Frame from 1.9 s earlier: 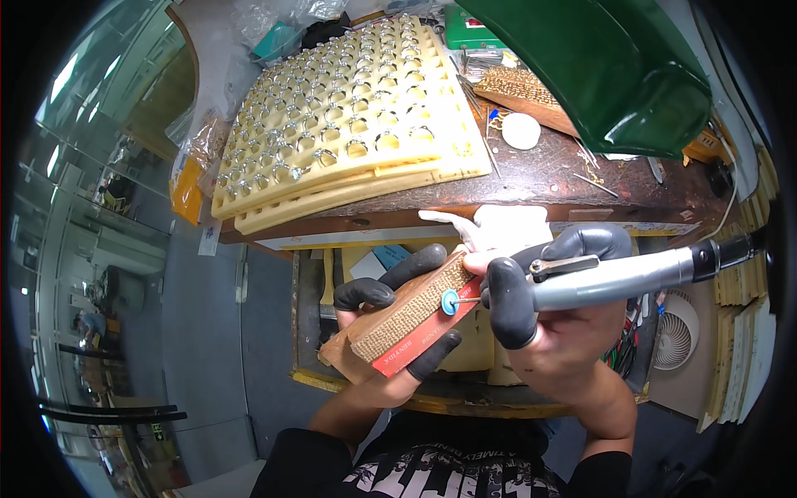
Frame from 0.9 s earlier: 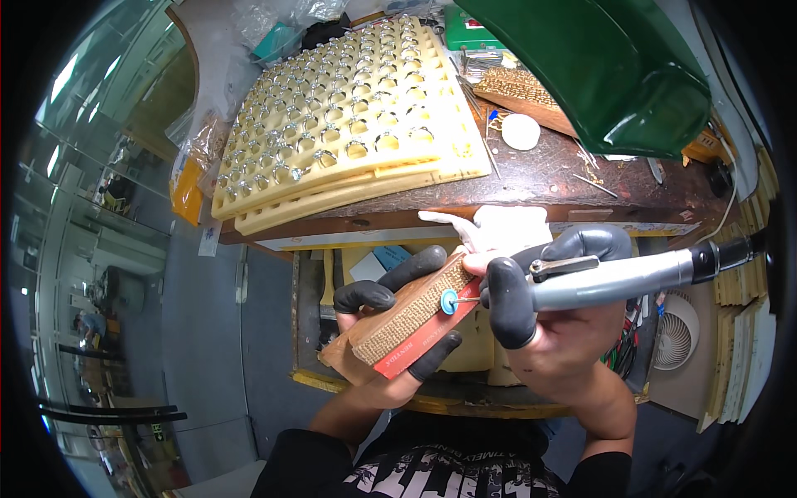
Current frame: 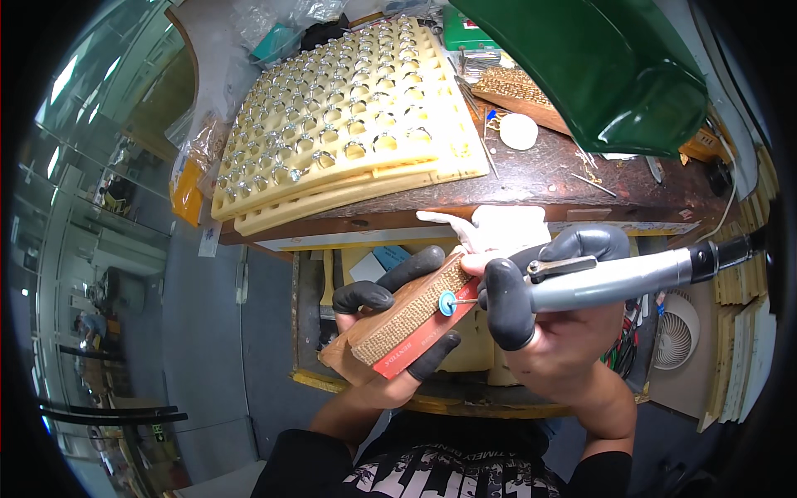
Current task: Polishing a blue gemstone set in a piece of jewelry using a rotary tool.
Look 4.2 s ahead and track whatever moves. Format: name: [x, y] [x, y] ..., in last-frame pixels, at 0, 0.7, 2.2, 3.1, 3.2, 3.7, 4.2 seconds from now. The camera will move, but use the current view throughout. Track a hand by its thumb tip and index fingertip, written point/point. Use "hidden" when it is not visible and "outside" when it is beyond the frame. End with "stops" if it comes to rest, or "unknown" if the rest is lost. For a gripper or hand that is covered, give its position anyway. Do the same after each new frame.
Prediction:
silver rotary handpiece with blue polishing wheel: [608, 279] [607, 277] [594, 276] stops
left hand: [447, 344]/[391, 298] [443, 339]/[392, 292] [452, 342]/[386, 296] [447, 342]/[391, 289] [448, 341]/[392, 290] [448, 345]/[392, 287] [450, 347]/[418, 264]
right hand: [483, 280]/[507, 286] [482, 281]/[503, 284] [479, 274]/[499, 276] [476, 276]/[494, 283] [481, 270]/[498, 277] [477, 273]/[493, 276] [475, 274]/[490, 277]

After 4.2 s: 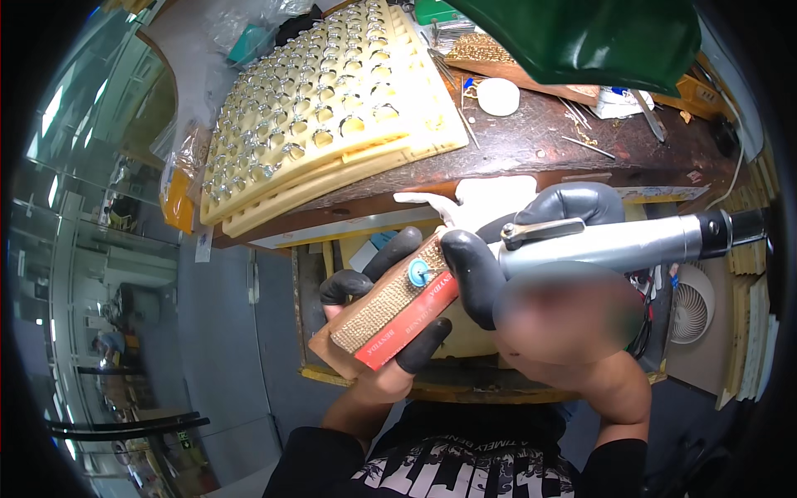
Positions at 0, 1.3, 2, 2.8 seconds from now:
left hand: [443, 335]/[400, 249] [443, 328]/[381, 284] [438, 332]/[378, 275] [432, 335]/[372, 276]

